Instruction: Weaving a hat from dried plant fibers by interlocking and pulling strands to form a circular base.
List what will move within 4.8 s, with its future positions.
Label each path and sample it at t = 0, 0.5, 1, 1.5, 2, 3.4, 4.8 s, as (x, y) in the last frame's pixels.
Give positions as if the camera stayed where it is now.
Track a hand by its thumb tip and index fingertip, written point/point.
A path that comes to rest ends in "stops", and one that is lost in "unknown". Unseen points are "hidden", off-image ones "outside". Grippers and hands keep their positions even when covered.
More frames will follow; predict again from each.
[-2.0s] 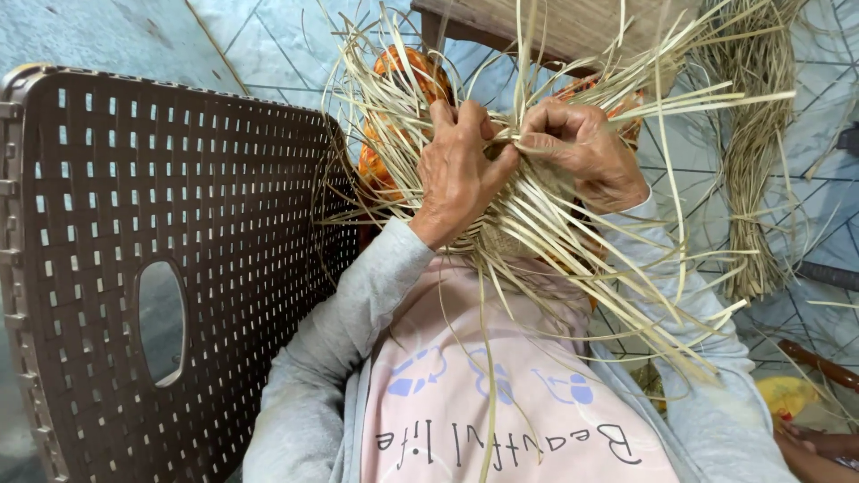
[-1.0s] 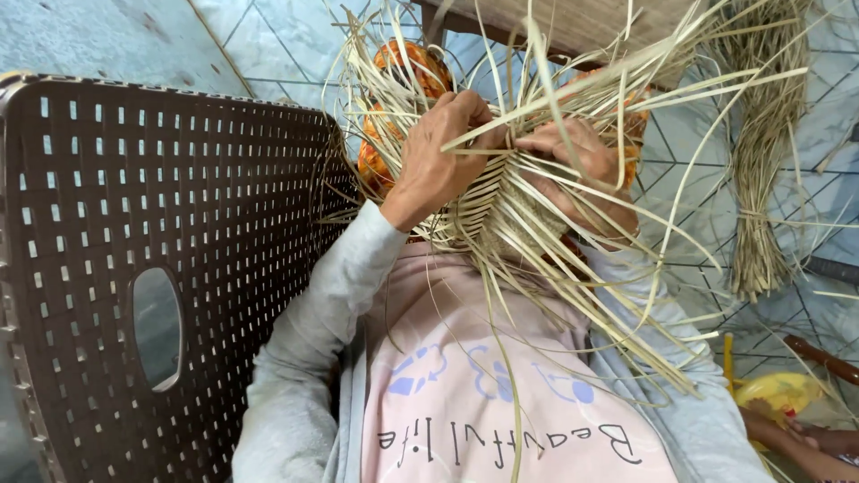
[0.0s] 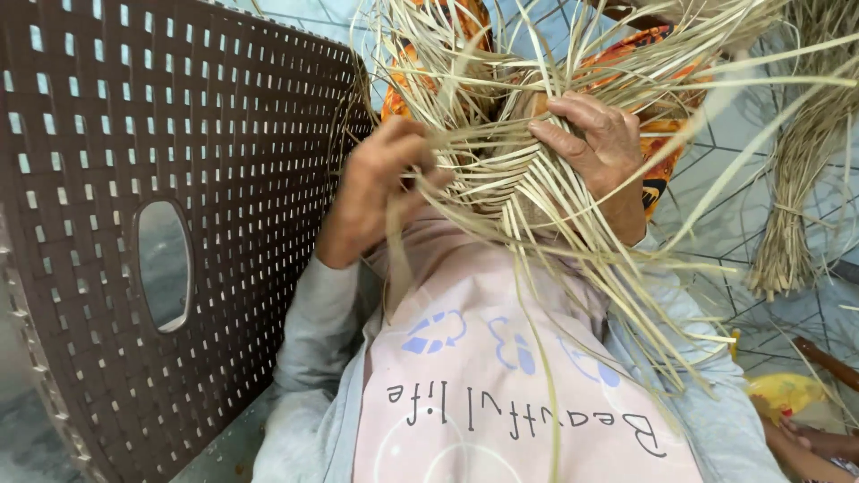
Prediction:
partly woven straw hat: (534, 181) (550, 168) (546, 173) (549, 171) (563, 164) (561, 180) (571, 173)
left hand: (448, 175)/(441, 170) (503, 194)/(524, 202) (549, 101)/(534, 128) (549, 105)/(534, 141) (543, 106)/(529, 135) (560, 103)/(569, 102) (583, 117)/(558, 96)
right hand: (528, 168)/(530, 125) (526, 155)/(530, 120) (584, 117)/(553, 130) outside/(605, 12) (619, 76)/(607, 21) (583, 119)/(595, 96) (545, 306)/(534, 283)

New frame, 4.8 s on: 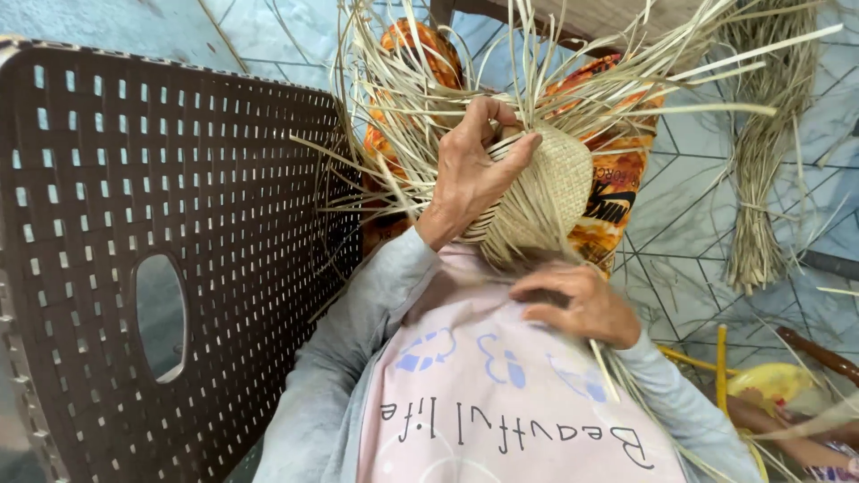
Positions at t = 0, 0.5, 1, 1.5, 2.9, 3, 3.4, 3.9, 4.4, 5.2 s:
partly woven straw hat: (540, 185) (533, 188) (506, 189) (522, 170) (528, 177) (529, 178) (527, 177) (529, 173) (534, 177) (520, 176)
left hand: (538, 134)/(514, 117) (520, 150)/(497, 128) (398, 197)/(401, 201) (424, 148)/(429, 152) (438, 114)/(437, 119) (419, 88)/(422, 79) (403, 37)/(416, 30) (427, 47)/(416, 39) (391, 155)/(373, 155) (479, 201)/(486, 184)
right hand: (526, 315)/(515, 293) (718, 280)/(696, 270) (605, 186)/(582, 156) (567, 92)/(578, 124) (605, 130)/(605, 122) (599, 130)/(593, 121) (596, 120)/(597, 107) (583, 122)/(588, 111) (569, 201)/(602, 172) (494, 213)/(496, 182)

